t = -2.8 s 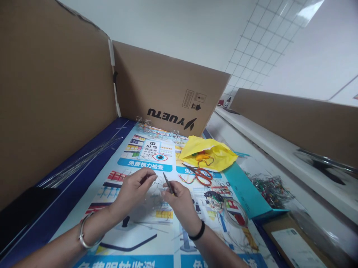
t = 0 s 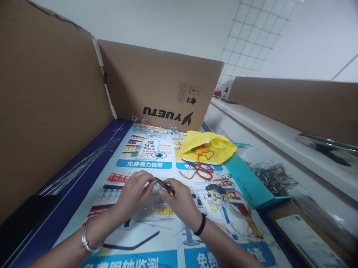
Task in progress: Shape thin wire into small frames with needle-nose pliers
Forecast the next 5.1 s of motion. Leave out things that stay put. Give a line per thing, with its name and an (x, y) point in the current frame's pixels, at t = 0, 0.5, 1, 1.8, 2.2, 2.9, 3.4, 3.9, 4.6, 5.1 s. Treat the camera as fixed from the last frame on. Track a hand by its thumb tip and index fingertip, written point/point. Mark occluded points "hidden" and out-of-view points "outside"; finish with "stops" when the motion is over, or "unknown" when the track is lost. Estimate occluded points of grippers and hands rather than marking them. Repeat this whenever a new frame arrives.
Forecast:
thin silver wire frame: (152, 197) (153, 194) (153, 195) (152, 195) (153, 195) (153, 196) (156, 195) (159, 194) (158, 190) (157, 189)
right hand: (163, 193)/(163, 185) (169, 193)/(171, 185) (172, 192)/(169, 184) (173, 191)/(168, 184) (171, 192)/(169, 184) (169, 191)/(171, 185) (169, 192)/(171, 185) (171, 191)/(173, 188) stops

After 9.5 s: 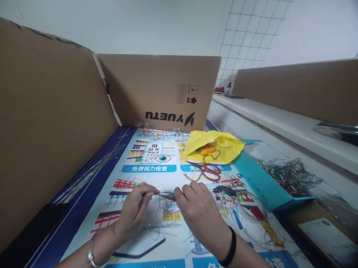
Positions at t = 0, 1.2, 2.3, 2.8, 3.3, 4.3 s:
needle-nose pliers: (172, 197) (186, 206) (188, 199) (188, 192) (192, 197) (184, 192)
thin silver wire frame: (159, 199) (155, 190) (154, 192) (156, 192) (154, 187) (154, 190)
left hand: (150, 193)/(155, 193) (149, 180)/(150, 180) (148, 181)/(153, 178) (146, 183)/(155, 182) (145, 179)/(152, 176) (146, 180)/(152, 176)
right hand: (181, 196)/(177, 193) (187, 211)/(191, 208) (188, 204)/(193, 203) (187, 196)/(192, 196) (189, 199)/(196, 200) (183, 195)/(190, 198)

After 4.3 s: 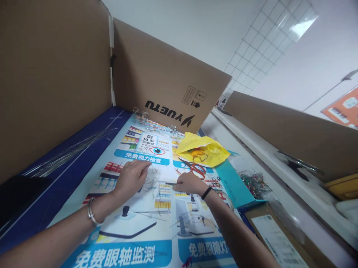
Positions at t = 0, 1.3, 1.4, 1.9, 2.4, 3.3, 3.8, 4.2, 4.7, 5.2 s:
needle-nose pliers: (175, 185) (175, 174) (173, 176) (168, 179) (164, 187) (162, 174) (160, 174) (161, 174) stops
thin silver wire frame: (152, 179) (157, 180) (157, 184) (159, 189) (154, 183) (155, 173) (153, 175) (154, 177) stops
left hand: (146, 168)/(151, 165) (154, 166)/(155, 169) (159, 173)/(161, 171) (159, 180)/(164, 182) (152, 165)/(151, 167) (158, 156)/(154, 159) (153, 160)/(152, 160) (154, 162)/(154, 163) (157, 161)/(154, 164) (155, 159)/(158, 162)
right hand: (175, 187)/(180, 190) (175, 177)/(178, 176) (175, 178)/(177, 176) (173, 181)/(172, 175) (161, 189)/(163, 199) (160, 174)/(157, 185) (159, 174)/(156, 184) (159, 174)/(157, 185) (160, 177)/(159, 188) (162, 175)/(160, 186)

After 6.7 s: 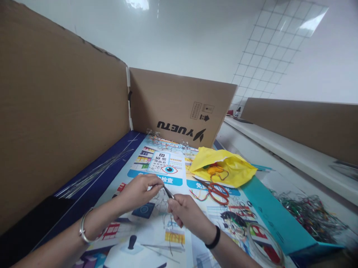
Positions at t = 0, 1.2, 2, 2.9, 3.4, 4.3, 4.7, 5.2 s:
left hand: (162, 185)/(164, 191) (159, 186)/(167, 187) (162, 187)/(167, 188) (161, 190)/(166, 190) (145, 165)/(147, 169) (164, 189)/(167, 192) (163, 189)/(168, 191) (162, 188)/(169, 189)
right hand: (168, 200)/(170, 213) (169, 200)/(176, 210) (168, 201)/(172, 213) (167, 202)/(173, 212) (166, 207)/(173, 217) (170, 201)/(174, 212) stops

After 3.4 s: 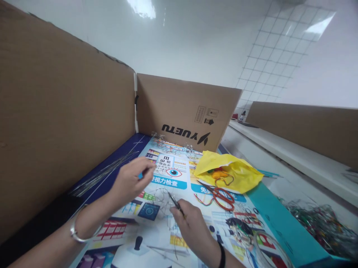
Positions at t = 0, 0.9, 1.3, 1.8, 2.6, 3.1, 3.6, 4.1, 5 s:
thin silver wire frame: (164, 202) (169, 206) (168, 207) stops
left hand: (151, 168)/(153, 171) (169, 191)/(172, 194) (168, 191)/(173, 193) (166, 190)/(174, 192) (164, 196)/(168, 202) (165, 194)/(171, 198) (167, 194)/(171, 198) (167, 190)/(171, 191) (167, 194)/(171, 193)
right hand: (170, 210)/(177, 220) (174, 204)/(178, 215) (174, 204)/(178, 216) (173, 205)/(178, 217) (178, 210)/(184, 219) (180, 207)/(184, 213) (174, 207)/(175, 214) stops

